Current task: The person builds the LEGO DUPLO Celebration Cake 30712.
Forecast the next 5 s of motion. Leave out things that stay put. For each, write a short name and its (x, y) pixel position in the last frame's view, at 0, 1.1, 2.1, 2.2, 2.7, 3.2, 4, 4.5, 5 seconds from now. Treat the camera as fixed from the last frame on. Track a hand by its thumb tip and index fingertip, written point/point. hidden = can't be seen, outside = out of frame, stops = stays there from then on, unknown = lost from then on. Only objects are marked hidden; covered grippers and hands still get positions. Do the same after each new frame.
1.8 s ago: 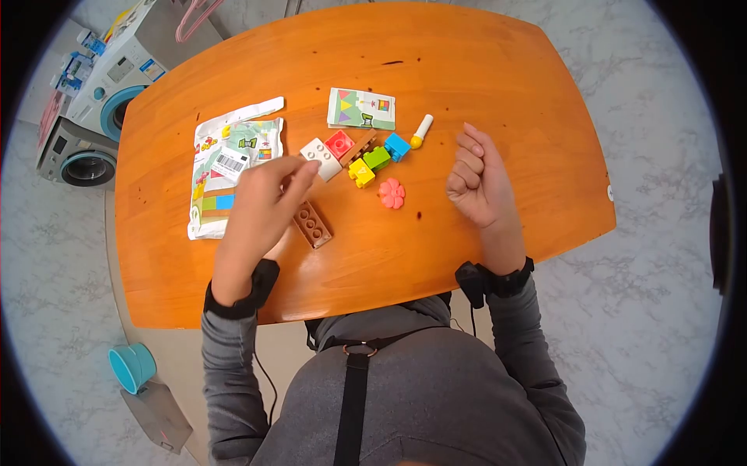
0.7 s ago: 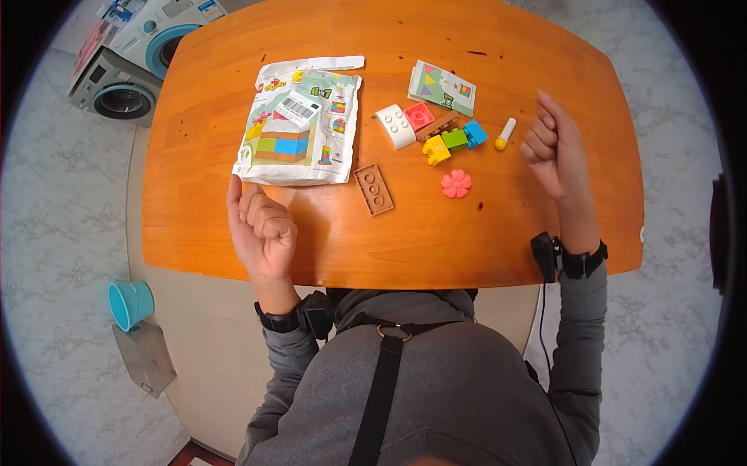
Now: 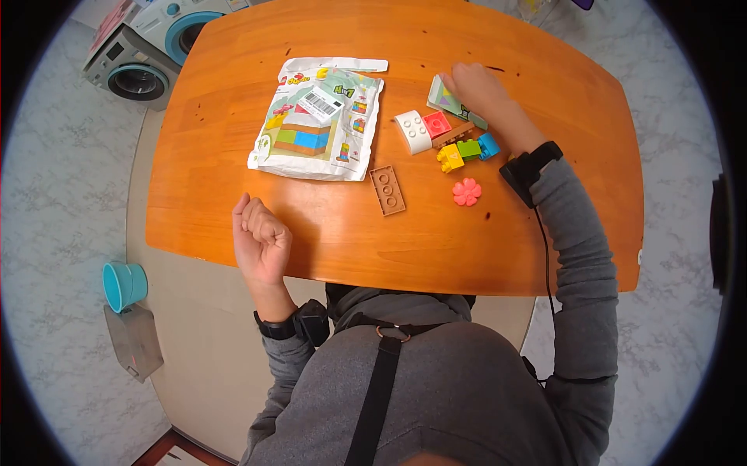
folded paper instruction leaflet: (453, 103) (479, 132) (479, 132) (479, 132) (475, 138) (462, 145) (417, 181) (413, 200) (422, 181)
left hand: (243, 192)/(245, 224) (281, 214)/(282, 247) (433, 180)/(419, 167) (442, 161)/(429, 147) (470, 129)/(456, 109) (449, 127)/(439, 120) (383, 185)/(375, 187) (382, 206)/(374, 204) (392, 190)/(385, 183)
right hand: (443, 71)/(460, 73) (509, 131)/(520, 128) (566, 165)/(564, 197) (569, 175)/(565, 203) (572, 196)/(573, 222) (561, 186)/(564, 213) (560, 175)/(565, 196) (549, 173)/(547, 199) (557, 174)/(545, 189)

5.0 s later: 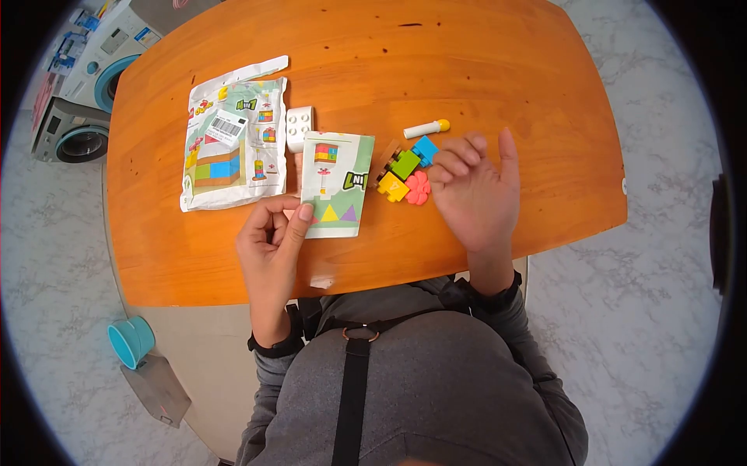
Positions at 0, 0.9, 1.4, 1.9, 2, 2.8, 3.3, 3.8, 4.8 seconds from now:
folded paper instruction leaflet: (335, 184) (327, 179) (325, 168) (332, 196) (332, 194) (353, 178) (387, 182) (374, 169) (336, 220)
left hand: (305, 204)/(299, 198) (227, 191)/(272, 161) (246, 177)/(282, 151) (262, 168)/(321, 171) (270, 167)/(327, 174) (295, 165)/(337, 154) (361, 192)/(360, 229) (375, 214)/(357, 222) (372, 257)/(359, 216)
right hand: (501, 129)/(486, 152) (375, 183)/(365, 167) (348, 194)/(350, 154) (327, 256)/(334, 220) (326, 256)/(332, 219) (350, 216)/(361, 171) (378, 190)/(381, 154) (380, 228)/(379, 183) (363, 284)/(366, 181)

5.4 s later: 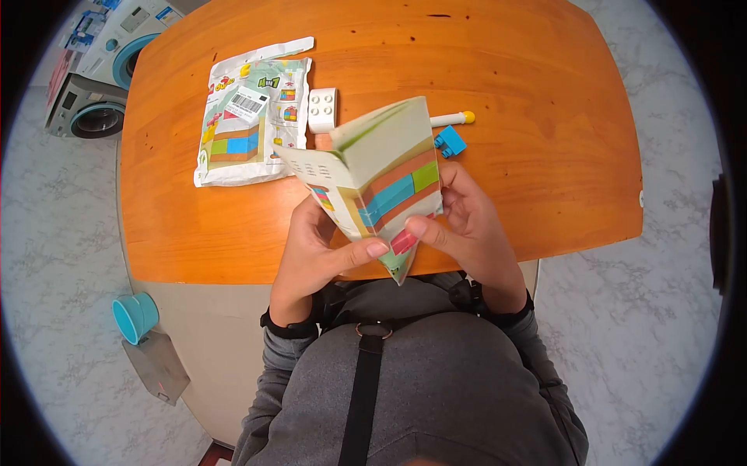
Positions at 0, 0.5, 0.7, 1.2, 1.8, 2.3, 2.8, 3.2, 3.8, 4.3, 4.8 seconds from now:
folded paper instruction leaflet: (373, 186) (390, 183) (393, 195) (406, 186) (319, 154) (387, 39) (406, 49) stops
white rounded brick: (322, 110) (322, 110) (322, 110) (322, 110) (322, 110) (322, 110) (322, 110) (328, 112) (327, 118) (324, 209) (342, 214)
blue square brick: (449, 142) (449, 142) (449, 142) (449, 142) (449, 142) (449, 142) (449, 142) (449, 142) (450, 138) (440, 181) (408, 194)
left hand: (382, 239)/(368, 180) (364, 200)/(360, 170) (369, 203)/(368, 173) (376, 199)/(372, 172) (332, 99)/(333, 67) (446, 163)/(435, 131) (379, 165)/(384, 140) (310, 124)/(322, 92) (315, 130)/(320, 91) (330, 231)/(311, 177) (363, 232)/(328, 188)
right hand: (408, 226)/(411, 183) (449, 215)/(426, 158) (509, 227)/(435, 207) (442, 239)/(416, 159) (378, 80)/(375, 39) (443, 29)/(439, 38) (469, 65)/(480, 84) (462, 126)/(460, 109) (456, 149)/(441, 119) (456, 187)/(442, 154) (414, 213)/(402, 188)

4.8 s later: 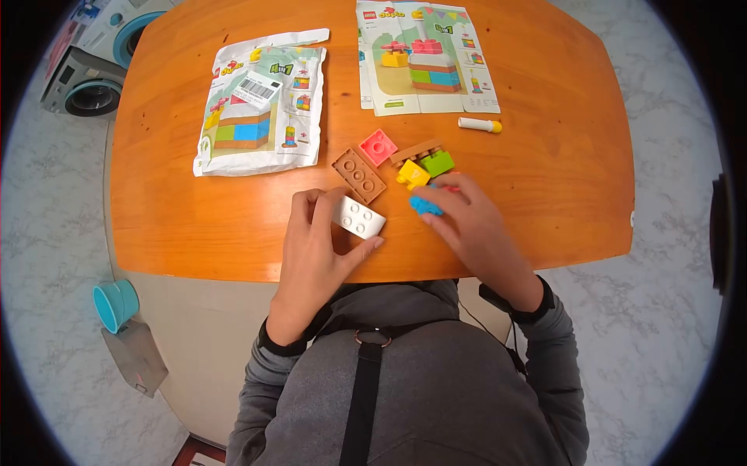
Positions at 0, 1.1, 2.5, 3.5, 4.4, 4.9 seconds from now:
white rounded brick: (358, 218) (390, 222) (428, 214) (439, 195) stops
brown flat 2x4 plate: (358, 176) (364, 184) (378, 223) (395, 235) (390, 237) (406, 226)
lime green square brick: (438, 163) (438, 163) (438, 163) (438, 163) (438, 163) (473, 160)
blue square brick: (427, 203) (463, 183) (463, 183) (468, 182) (411, 236) (431, 232)
left hand: (374, 237)/(343, 189) (355, 200)/(355, 185) (367, 238)/(372, 197) (386, 251)/(394, 210) (385, 248)/(393, 210) (453, 163)/(463, 132)
right hand: (428, 222)/(419, 196) (405, 239)/(402, 212) (442, 232)/(446, 199) (473, 199)/(482, 168) (426, 251)/(418, 226) (437, 244)/(443, 223)

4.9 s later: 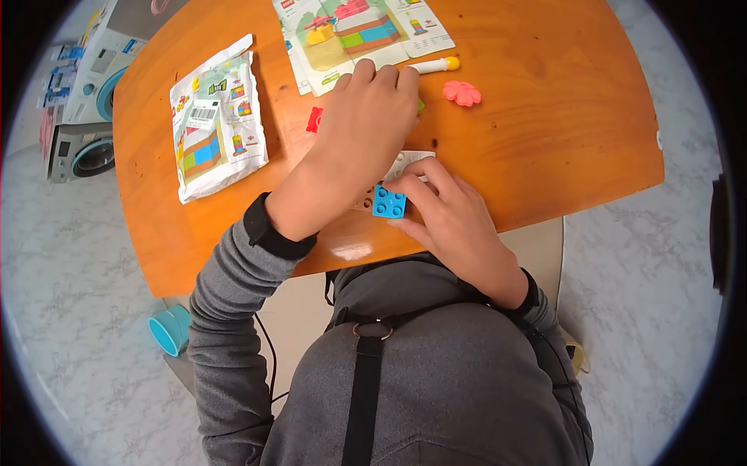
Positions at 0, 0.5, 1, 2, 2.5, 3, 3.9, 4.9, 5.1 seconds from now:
white rounded brick: (414, 162) (414, 162) (414, 162) (414, 162) (414, 162) (414, 162) (414, 162) (414, 162) (406, 143)
brown flat 2x4 plate: (368, 200) (371, 196) hidden hidden (376, 170) hidden hidden hidden hidden
brown flat 2x4 plate: (362, 114) (362, 114) (362, 114) (362, 114) (362, 114) (349, 113) (370, 198) (386, 191) (384, 196)
lime green square brick: (418, 107) (343, 190) (358, 188) (365, 192) (367, 187) (369, 188) hidden hidden hidden
blue square brick: (390, 202) (396, 197) (396, 195) (398, 188) (399, 188) (400, 187) hidden hidden hidden
left hand: (405, 118)/(402, 81) (364, 195)/(341, 175) (370, 200)/(360, 170) (361, 211)/(361, 176) (352, 168)/(354, 118) (360, 139)/(353, 52) (359, 219)/(351, 169) (361, 213)/(354, 176) (360, 219)/(351, 180)
right hand: (406, 213)/(402, 189) (409, 213)/(401, 182) (409, 212)/(399, 180) (407, 210)/(398, 175) (406, 212)/(401, 171) (417, 186)/(418, 153) (405, 203)/(375, 186) (430, 126)/(420, 105) (428, 152)/(406, 131)

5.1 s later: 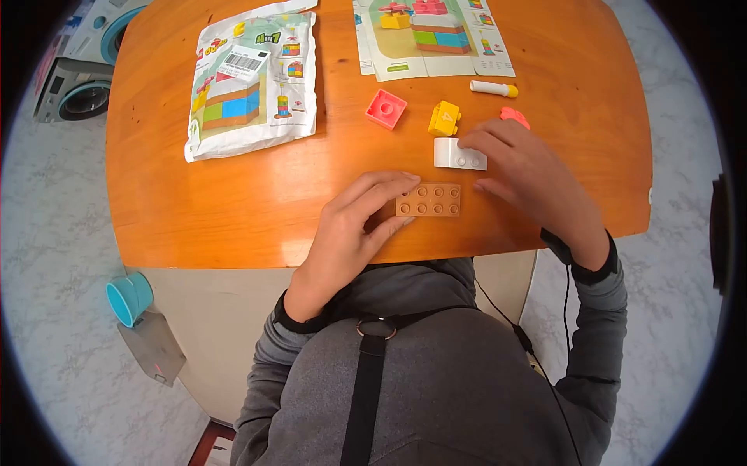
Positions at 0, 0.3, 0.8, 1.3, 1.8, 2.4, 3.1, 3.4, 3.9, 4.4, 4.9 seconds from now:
white rounded brick: (460, 154) (449, 171) (426, 202) (454, 210) (454, 210) (454, 210) (454, 210) (454, 210) (430, 209) (425, 189) (363, 128)
coral red square brick: (386, 108) (386, 108) (386, 108) (386, 108) (386, 113) (371, 111) (431, 200) (442, 207) (436, 207) (434, 186) (376, 112)
white toy candle with yellow flame: (494, 89) (494, 89) (494, 89) (494, 89) (494, 89) (494, 89) (494, 89) (494, 91) (448, 210) (438, 184) (364, 92)
pink flower piece: (515, 116) (515, 116) (515, 116) (515, 116) (511, 135) (517, 130) (516, 136) stops
left hand: (408, 219)/(413, 178) (404, 218)/(389, 144) (403, 220)/(397, 149) (329, 162)/(366, 100) (370, 123)/(389, 93) (374, 130)/(374, 90) (427, 222)/(438, 186) (432, 225)/(434, 192) (439, 221)/(436, 187) (423, 207)/(424, 167) (459, 166)/(508, 115)
right hand: (487, 170)/(477, 146) (484, 189)/(467, 158) (464, 214)/(444, 191) (511, 131)/(503, 102) (512, 150)/(517, 120) (510, 144)/(520, 110) (518, 109)/(520, 84) (502, 98)/(505, 87) (477, 226)/(473, 214) (472, 215)/(474, 156) (520, 146)/(521, 127)

